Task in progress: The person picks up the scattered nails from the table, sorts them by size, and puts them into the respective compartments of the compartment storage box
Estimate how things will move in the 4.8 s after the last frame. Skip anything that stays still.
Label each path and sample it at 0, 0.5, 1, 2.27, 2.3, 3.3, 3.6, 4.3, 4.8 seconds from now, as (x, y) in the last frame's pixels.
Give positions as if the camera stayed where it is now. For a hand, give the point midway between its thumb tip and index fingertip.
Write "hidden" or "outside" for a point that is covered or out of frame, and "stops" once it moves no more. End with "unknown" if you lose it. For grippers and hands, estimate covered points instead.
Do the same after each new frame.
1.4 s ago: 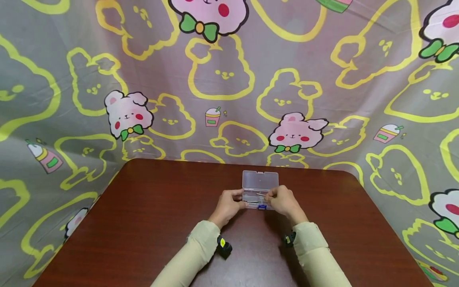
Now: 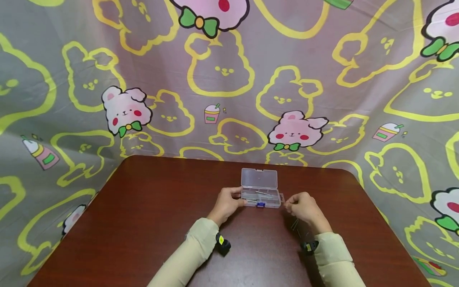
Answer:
small silver nail: (293, 224) (293, 224) hidden (296, 220) (296, 220) (292, 220) (290, 216) (281, 203) (272, 197)
right hand: (286, 208) (292, 214) (295, 222) (294, 225) (294, 224) (298, 216) (296, 213) (286, 204) (277, 198)

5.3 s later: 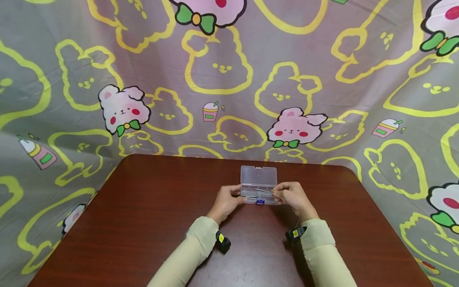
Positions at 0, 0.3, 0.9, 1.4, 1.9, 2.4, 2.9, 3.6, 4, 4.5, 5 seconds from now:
small silver nail: (267, 192) (264, 191) (261, 191) (258, 192) (253, 195) hidden hidden hidden hidden hidden hidden
right hand: (273, 193) (269, 191) (266, 190) (263, 190) (258, 193) (256, 194) (267, 194) (281, 202) (283, 205) (292, 208) (297, 212)

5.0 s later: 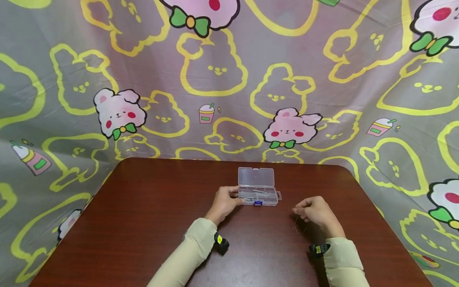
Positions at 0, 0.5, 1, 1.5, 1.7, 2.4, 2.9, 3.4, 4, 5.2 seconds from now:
small silver nail: (295, 224) (295, 224) (294, 224) (293, 223) (293, 223) (292, 218) (285, 210) (279, 199) (271, 196) (260, 195)
right hand: (294, 212) (296, 216) (296, 220) (296, 220) (296, 220) (295, 212) (290, 207) (284, 201) (276, 197) (263, 193)

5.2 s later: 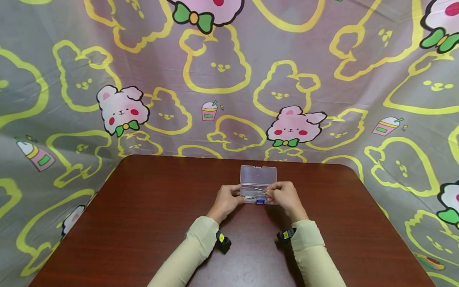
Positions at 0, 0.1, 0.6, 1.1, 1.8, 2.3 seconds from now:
small silver nail: (263, 194) (262, 194) (257, 193) (253, 195) stops
right hand: (266, 192) (265, 191) (261, 191) (256, 193) stops

